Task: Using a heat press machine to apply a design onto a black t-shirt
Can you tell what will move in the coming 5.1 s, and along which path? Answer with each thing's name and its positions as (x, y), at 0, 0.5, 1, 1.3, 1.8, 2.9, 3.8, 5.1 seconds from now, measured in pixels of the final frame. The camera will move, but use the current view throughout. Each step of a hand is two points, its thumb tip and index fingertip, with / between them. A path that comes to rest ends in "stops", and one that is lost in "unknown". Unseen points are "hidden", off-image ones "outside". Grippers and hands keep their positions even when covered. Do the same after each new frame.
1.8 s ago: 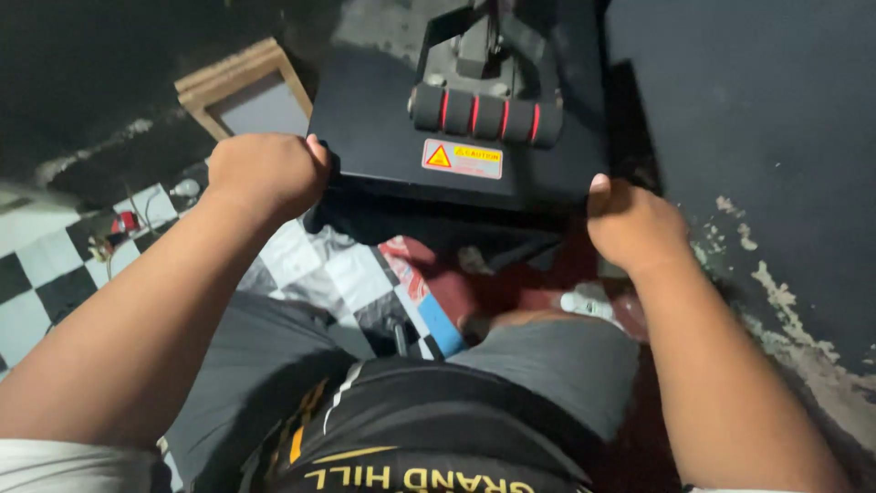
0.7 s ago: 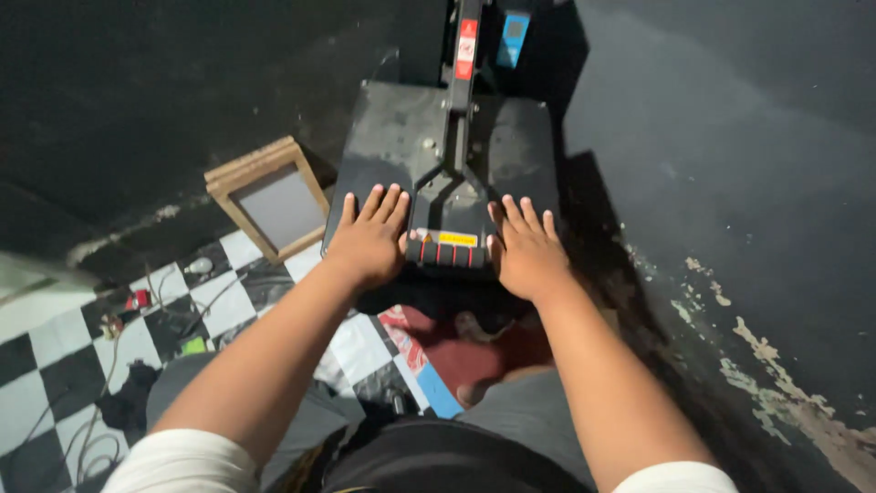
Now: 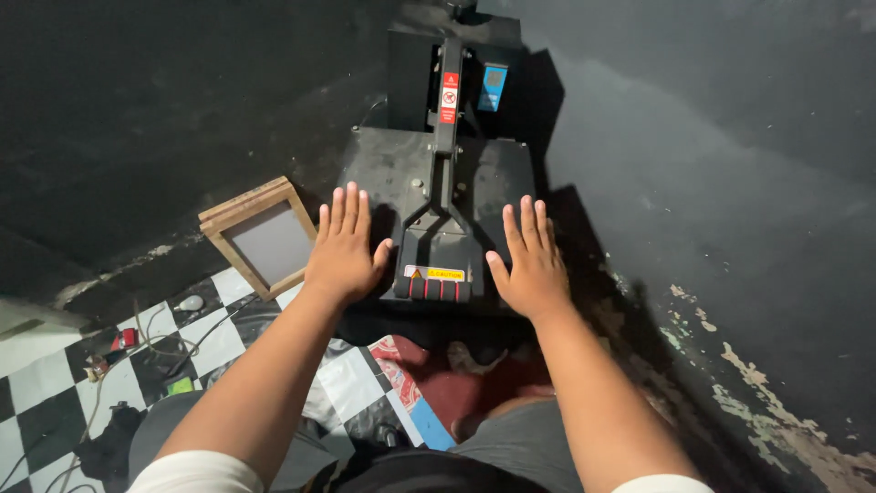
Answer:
left hand: (389, 242)/(361, 197) (396, 249)/(376, 213) (397, 252)/(379, 211) (398, 254)/(382, 217) (398, 253)/(379, 207) (397, 254)/(384, 217) stops
right hand: (493, 255)/(511, 208) (487, 259)/(502, 226) (481, 260)/(495, 218) (476, 261)/(491, 227) (478, 260)/(496, 219) (475, 262)/(486, 229) stops

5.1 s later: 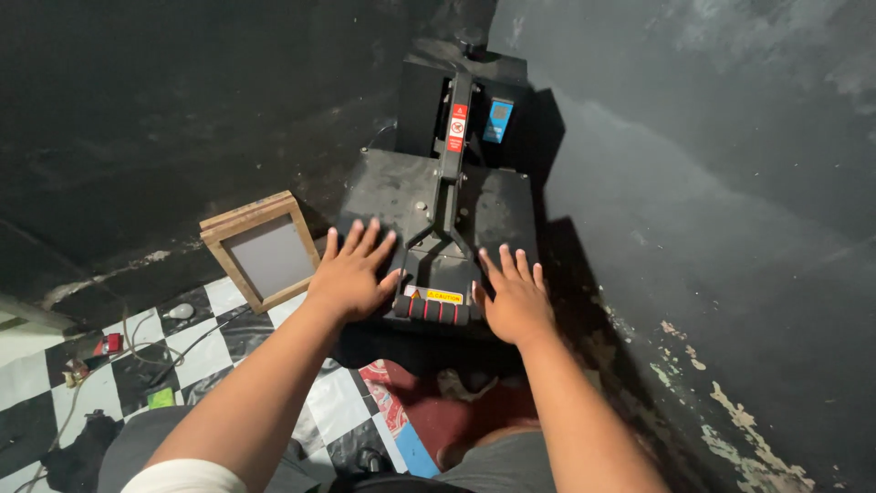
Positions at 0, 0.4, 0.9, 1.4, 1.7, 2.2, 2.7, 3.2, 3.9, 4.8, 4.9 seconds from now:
left hand: (401, 271)/(391, 231) (400, 271)/(390, 233) (403, 273)/(395, 237) (402, 268)/(387, 219) (403, 272)/(394, 236) (402, 270)/(390, 223) (402, 271)/(394, 237) (402, 269)/(394, 237) (403, 272)/(395, 238) (414, 307)/(420, 268) (382, 287)/(380, 255)
right hand: (476, 283)/(489, 244) (476, 281)/(486, 245) (475, 283)/(484, 249) (479, 277)/(497, 234) (477, 283)/(485, 250) (481, 278)/(494, 237) (476, 280)/(484, 249) (476, 279)/(485, 249) (478, 279)/(486, 249) (456, 308)/(449, 272) (480, 308)/(475, 272)

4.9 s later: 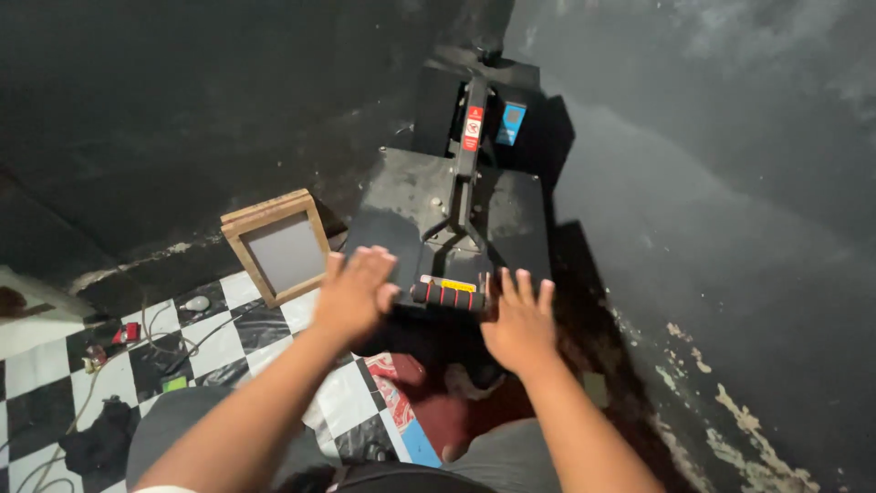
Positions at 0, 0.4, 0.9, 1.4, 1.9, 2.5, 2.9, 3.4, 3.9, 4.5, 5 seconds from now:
left hand: (394, 287)/(393, 257) (397, 263)/(383, 235) (413, 264)/(399, 234) (413, 266)/(402, 238) (400, 259)/(412, 245) (470, 318)/(457, 296) (462, 313)/(457, 292) (461, 311)/(454, 293) (460, 316)/(454, 297) (463, 312)/(453, 296) (391, 281)/(399, 253)
right hand: (490, 311)/(485, 277) (429, 314)/(434, 286) (425, 308)/(441, 301) (425, 313)/(429, 287) (505, 290)/(510, 267) (505, 288)/(507, 264) (520, 297)/(515, 274) (535, 321)/(530, 300) (527, 326)/(527, 301) (528, 329)/(528, 303) (523, 332)/(529, 307)

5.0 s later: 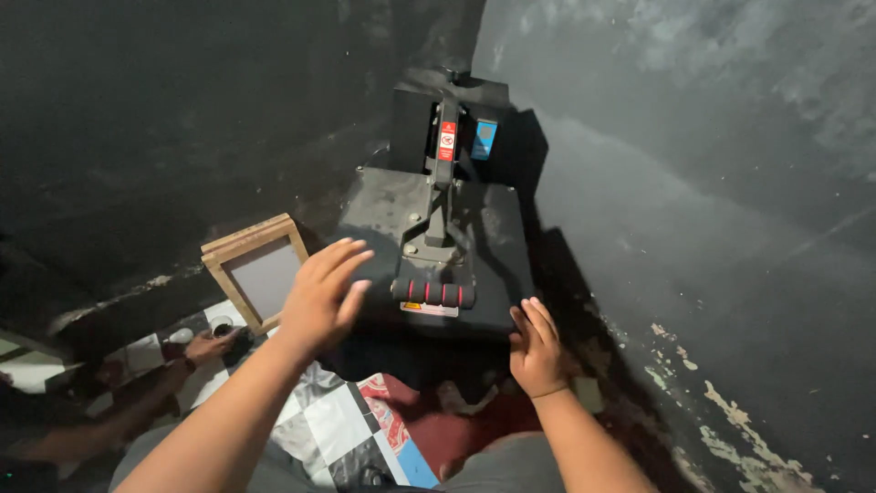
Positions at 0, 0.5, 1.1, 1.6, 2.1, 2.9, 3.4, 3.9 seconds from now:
black heat press lid with handle: (433, 242) (433, 238) (436, 232) (452, 188) (468, 144) (464, 157) stops
left hand: (371, 287)/(378, 259) (334, 304)/(348, 288) (337, 299)/(348, 286) (331, 215)/(341, 209) (347, 126)/(344, 147) (387, 300)/(380, 274) (402, 320)/(392, 289) (397, 322)/(391, 292)
right hand: (506, 332)/(511, 307) (510, 330)/(514, 303) (520, 323)/(519, 300) (558, 250)/(556, 232) (581, 169)/(574, 158) (492, 313)/(492, 291) (477, 333)/(477, 302) (477, 334)/(476, 307)

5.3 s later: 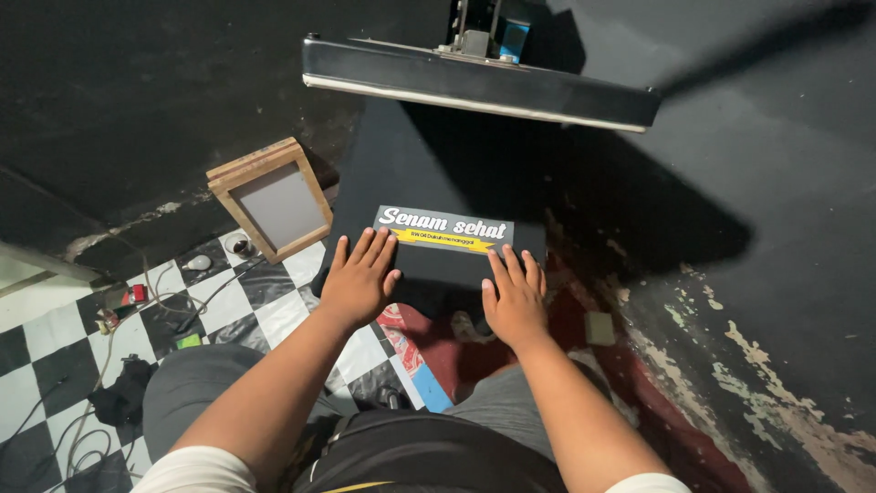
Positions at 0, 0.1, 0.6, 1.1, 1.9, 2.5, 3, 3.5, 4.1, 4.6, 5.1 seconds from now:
black heat press lid with handle: (478, 75) (478, 75) (478, 75) (478, 75) (478, 75) (478, 75) (478, 75) (492, 126) (452, 204) (442, 191) (443, 201)
left hand: (398, 273)/(393, 237) (399, 273)/(392, 237) (398, 272)/(392, 235) (430, 300)/(432, 261) (383, 255)/(361, 220) (362, 232)/(334, 206) (298, 61)/(273, 79) (279, 57)/(276, 66) (318, 201)/(287, 224) (324, 239)/(304, 262) (325, 250)/(308, 252)
right hand: (485, 284)/(491, 253) (485, 284)/(491, 253) (486, 282)/(492, 251) (436, 305)/(437, 265) (503, 272)/(520, 244) (539, 256)/(553, 236) (668, 123)/(676, 130) (663, 95)/(663, 130) (599, 233)/(616, 261) (563, 266)/(570, 294) (565, 278)/(568, 286)

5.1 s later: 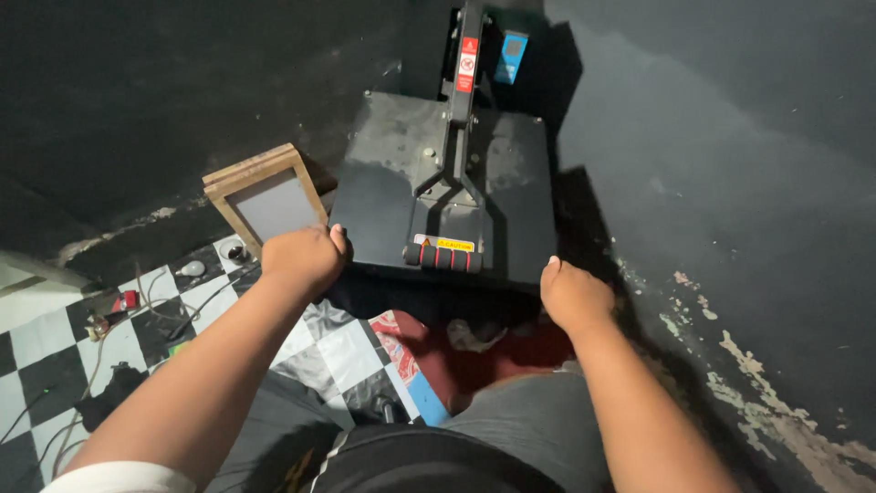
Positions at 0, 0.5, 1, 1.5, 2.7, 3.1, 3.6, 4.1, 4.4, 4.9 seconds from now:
black heat press lid with handle: (448, 185) (435, 168) stops
left hand: (339, 233)/(322, 237) (397, 249)/(402, 209) (378, 198)/(347, 172) (415, 257)/(413, 209) (363, 199)/(334, 177) (394, 222)/(382, 186) (393, 220)/(381, 185) (392, 219)/(375, 183) (393, 219)/(376, 182) (393, 215)/(373, 174)
right hand: (556, 261)/(560, 272) (480, 251)/(476, 218) (500, 220)/(519, 196) (456, 256)/(451, 221) (510, 223)/(527, 201) (495, 229)/(510, 191) (493, 232)/(504, 200) (488, 225)/(508, 185) (480, 227)/(498, 195) (484, 227)/(500, 191)

